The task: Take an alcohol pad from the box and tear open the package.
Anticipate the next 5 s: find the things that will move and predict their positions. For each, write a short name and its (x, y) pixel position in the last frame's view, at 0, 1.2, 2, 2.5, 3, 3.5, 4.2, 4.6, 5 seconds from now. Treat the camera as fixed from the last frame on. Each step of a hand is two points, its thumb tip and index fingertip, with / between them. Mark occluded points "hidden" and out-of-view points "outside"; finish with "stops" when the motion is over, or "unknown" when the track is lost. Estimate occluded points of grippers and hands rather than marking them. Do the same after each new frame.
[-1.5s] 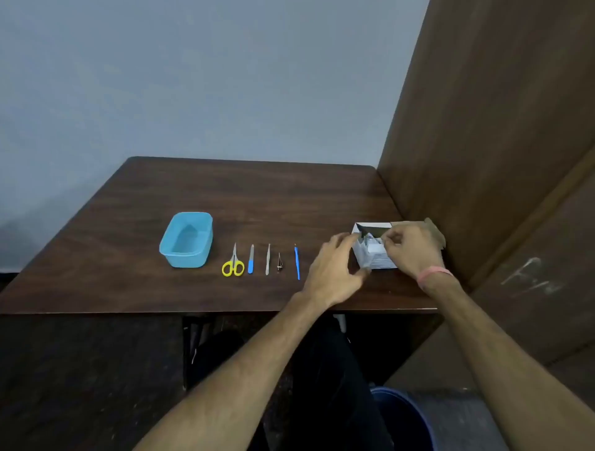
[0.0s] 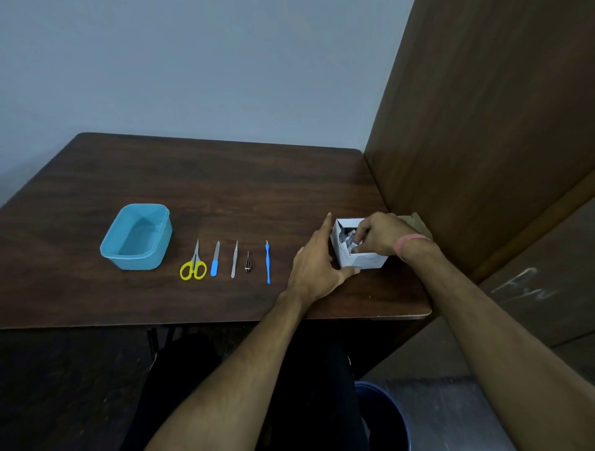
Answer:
white alcohol pad packet: hidden hidden hidden hidden hidden (361, 232) (345, 232) (280, 270) (281, 280)
left hand: (360, 272)/(327, 214) (356, 271)/(327, 215) (356, 272)/(328, 215) (355, 273)/(328, 217) (355, 272)/(327, 216) (355, 274)/(328, 217) (324, 246)/(322, 234) (273, 277)/(275, 278) (277, 281)/(278, 282)
right hand: (354, 252)/(358, 243) (354, 237)/(353, 239) (357, 245)/(357, 242) (362, 247)/(361, 239) (349, 241)/(356, 233) (365, 229)/(365, 226) (352, 240)/(350, 232) (287, 266)/(280, 259) (287, 274)/(280, 269)

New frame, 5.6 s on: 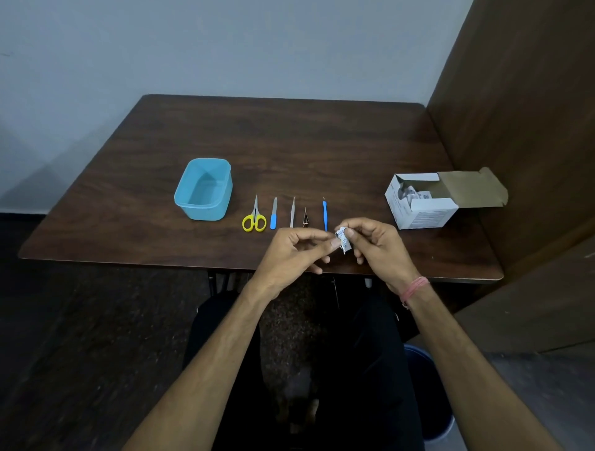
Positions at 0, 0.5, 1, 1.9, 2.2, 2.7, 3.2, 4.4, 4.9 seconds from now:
white alcohol pad packet: (343, 240) (342, 242) (337, 243) (335, 237) (337, 239) (335, 241) (342, 230) (352, 203) (352, 202)
left hand: (334, 242)/(336, 239) (333, 243)/(336, 241) (324, 243)/(328, 244) (319, 241)/(323, 232) (321, 242)/(321, 234) (321, 246)/(322, 245) (316, 241)/(318, 242) (311, 232)/(311, 236) (317, 239)/(317, 242)
right hand: (346, 232)/(338, 229) (345, 234)/(337, 230) (345, 234)/(337, 232) (341, 241)/(342, 234) (343, 239)/(341, 234) (341, 241)/(340, 235) (348, 231)/(349, 226) (357, 211)/(355, 205) (329, 231)/(327, 226)

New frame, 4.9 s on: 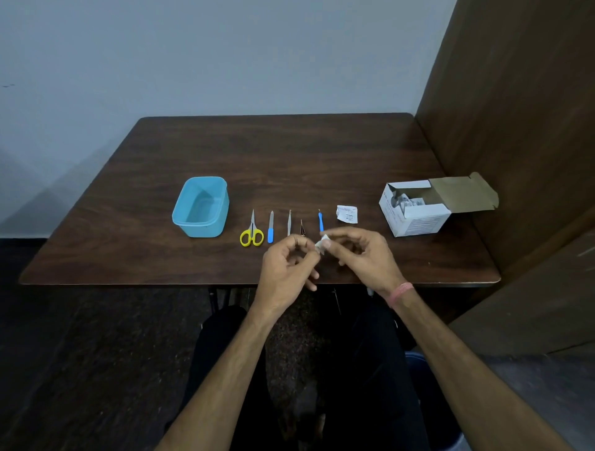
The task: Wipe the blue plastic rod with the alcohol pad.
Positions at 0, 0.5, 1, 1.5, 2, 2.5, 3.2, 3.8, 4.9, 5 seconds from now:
small white alcohol pad: (323, 244) (357, 223) (357, 225) (350, 231) (367, 220) (363, 220) (350, 230) stops
blue plastic rod: (321, 224) (321, 223) (323, 251) (323, 250) (329, 234) (333, 234) (335, 239) stops
left hand: (314, 251)/(314, 254) (323, 227)/(320, 229) (324, 260)/(316, 268) (321, 255)/(316, 255) (325, 239)/(323, 239) (329, 242)/(329, 235) (329, 246)/(332, 237) stops
right hand: (326, 243)/(323, 238) (358, 225)/(353, 221) (357, 227)/(349, 224) (351, 230)/(344, 226) (366, 223)/(365, 215) (363, 223)/(361, 213) (358, 233)/(351, 223) stops

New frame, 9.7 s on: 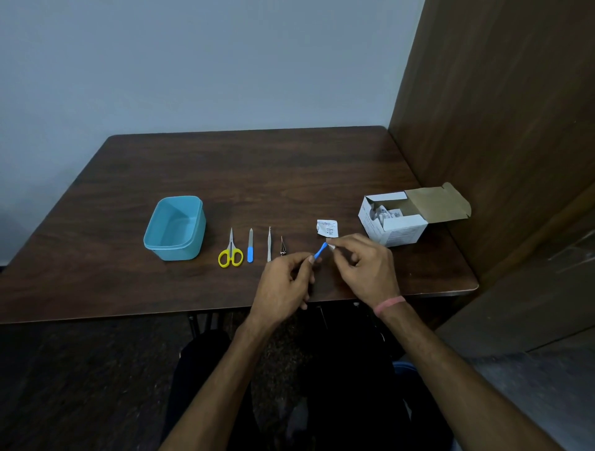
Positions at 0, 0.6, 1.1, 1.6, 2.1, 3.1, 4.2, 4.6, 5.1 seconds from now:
small white alcohol pad: (331, 246) (330, 245) (333, 240) (326, 246) (327, 240) (331, 236) (333, 236) (333, 236) (341, 231)
blue plastic rod: (318, 253) (318, 253) (319, 252) (318, 253) (318, 250) (318, 248) (318, 249) (318, 248) (310, 244)
left hand: (309, 257)/(319, 265) (308, 257)/(319, 267) (308, 258)/(318, 267) (308, 258)/(318, 269) (310, 253)/(311, 268) (305, 252)/(313, 261) (307, 255)/(317, 253) (307, 253)/(316, 250) (300, 250)/(306, 242)
right hand: (338, 248)/(331, 240) (336, 250)/(331, 241) (339, 244)/(336, 239) (332, 249)/(329, 243) (334, 240)/(327, 235) (337, 237)/(329, 235) (333, 242)/(331, 236) (334, 237)/(333, 239) (341, 234)/(342, 232)

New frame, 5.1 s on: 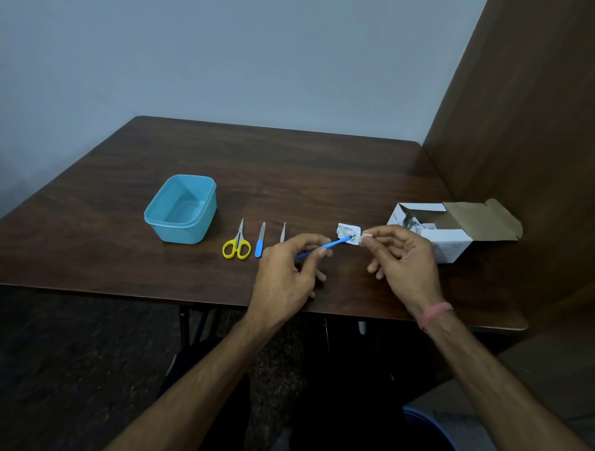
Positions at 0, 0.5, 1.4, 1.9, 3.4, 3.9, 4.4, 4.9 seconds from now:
small white alcohol pad: (365, 237) (362, 236) (355, 239) (358, 240) (357, 241) (349, 244) hidden hidden
left hand: (317, 251)/(325, 243) (323, 251)/(328, 248) (321, 255)/(337, 252) (322, 255)/(335, 250) (328, 258)/(335, 250) (324, 256)/(335, 250) (323, 252)/(335, 248) (320, 252)/(331, 246)
right hand: (366, 241)/(367, 238) (364, 238)/(365, 232) (360, 244)/(356, 240) (365, 243)/(360, 239) (366, 238)/(363, 237) (358, 242)/(356, 242) (358, 246)/(354, 246) (344, 246)/(338, 245)

